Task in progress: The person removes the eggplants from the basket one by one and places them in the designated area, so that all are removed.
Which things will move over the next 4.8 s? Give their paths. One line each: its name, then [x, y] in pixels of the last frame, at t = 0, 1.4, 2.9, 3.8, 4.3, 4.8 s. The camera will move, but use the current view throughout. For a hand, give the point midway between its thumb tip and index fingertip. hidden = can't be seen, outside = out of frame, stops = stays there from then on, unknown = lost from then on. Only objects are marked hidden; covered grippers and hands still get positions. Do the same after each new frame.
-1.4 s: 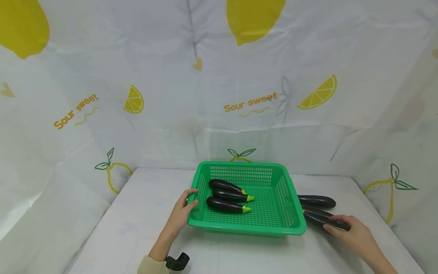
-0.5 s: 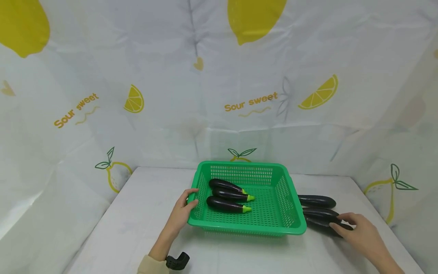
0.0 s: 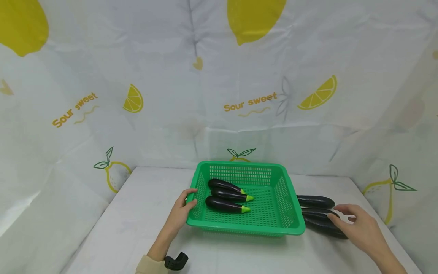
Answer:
left hand: [201, 195] [201, 195] [197, 191] [228, 199] [232, 204] [232, 208]
right hand: [339, 211] [298, 203] stops

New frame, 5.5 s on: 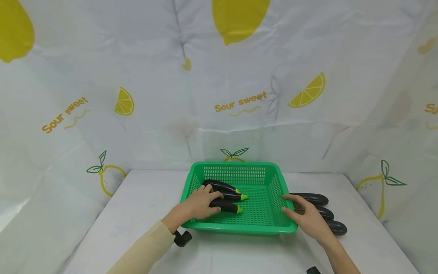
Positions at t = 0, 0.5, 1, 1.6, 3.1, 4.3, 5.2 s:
dark purple eggplant: [222, 205] [221, 200] [204, 190] [179, 182] [165, 194] [169, 198] [169, 198]
left hand: [227, 205] [224, 200] [208, 191] [182, 182] [165, 194] [167, 186] [191, 176]

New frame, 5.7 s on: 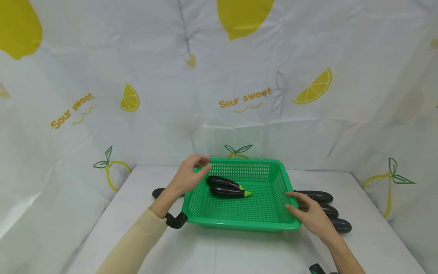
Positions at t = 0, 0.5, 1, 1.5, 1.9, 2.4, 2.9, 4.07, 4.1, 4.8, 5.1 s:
dark purple eggplant: [224, 183] [224, 183] [224, 183] [224, 183] [230, 185] [233, 186] [234, 178] [211, 173] [209, 173] [184, 174] [173, 175]
left hand: [216, 165] [225, 162] [229, 168] [231, 176] [233, 184] [235, 186] [235, 177] [210, 170] [209, 170] [183, 172] [170, 174]

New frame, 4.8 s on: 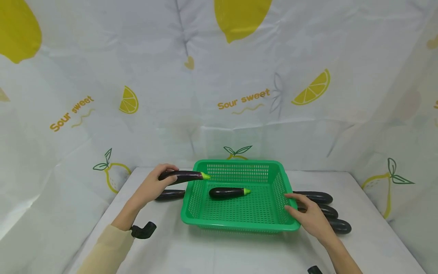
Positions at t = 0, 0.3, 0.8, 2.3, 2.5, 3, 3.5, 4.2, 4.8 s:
dark purple eggplant: [183, 176] [172, 177] [160, 183] [170, 201] [170, 201] [165, 201] stops
left hand: [182, 174] [169, 176] [157, 182] [168, 204] [167, 203] [166, 197] [173, 190] [191, 179] [211, 170]

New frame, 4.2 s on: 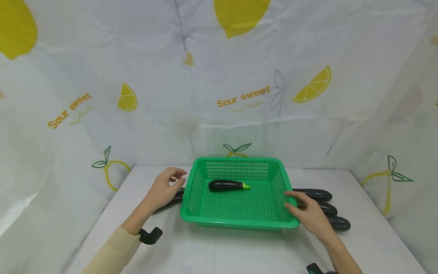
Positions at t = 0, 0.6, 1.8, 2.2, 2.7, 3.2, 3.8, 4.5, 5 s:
dark purple eggplant: [228, 186] [228, 186] [228, 186] [228, 186] [228, 186] [230, 182] [227, 176] [216, 167] [194, 168]
left hand: [190, 177] [211, 168] [231, 163] [233, 169] [235, 176] [234, 183] [232, 174] [220, 163] [197, 164]

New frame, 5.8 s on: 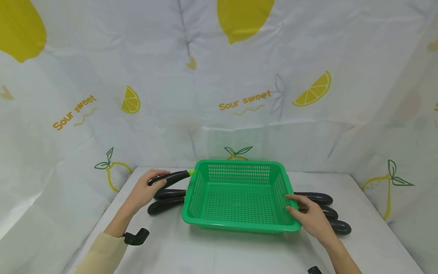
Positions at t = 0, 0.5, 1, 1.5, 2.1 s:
dark purple eggplant: [171, 179] [163, 186] [167, 200] [171, 207] [172, 210]
left hand: [172, 177] [164, 186] [169, 199] [173, 208] [175, 211]

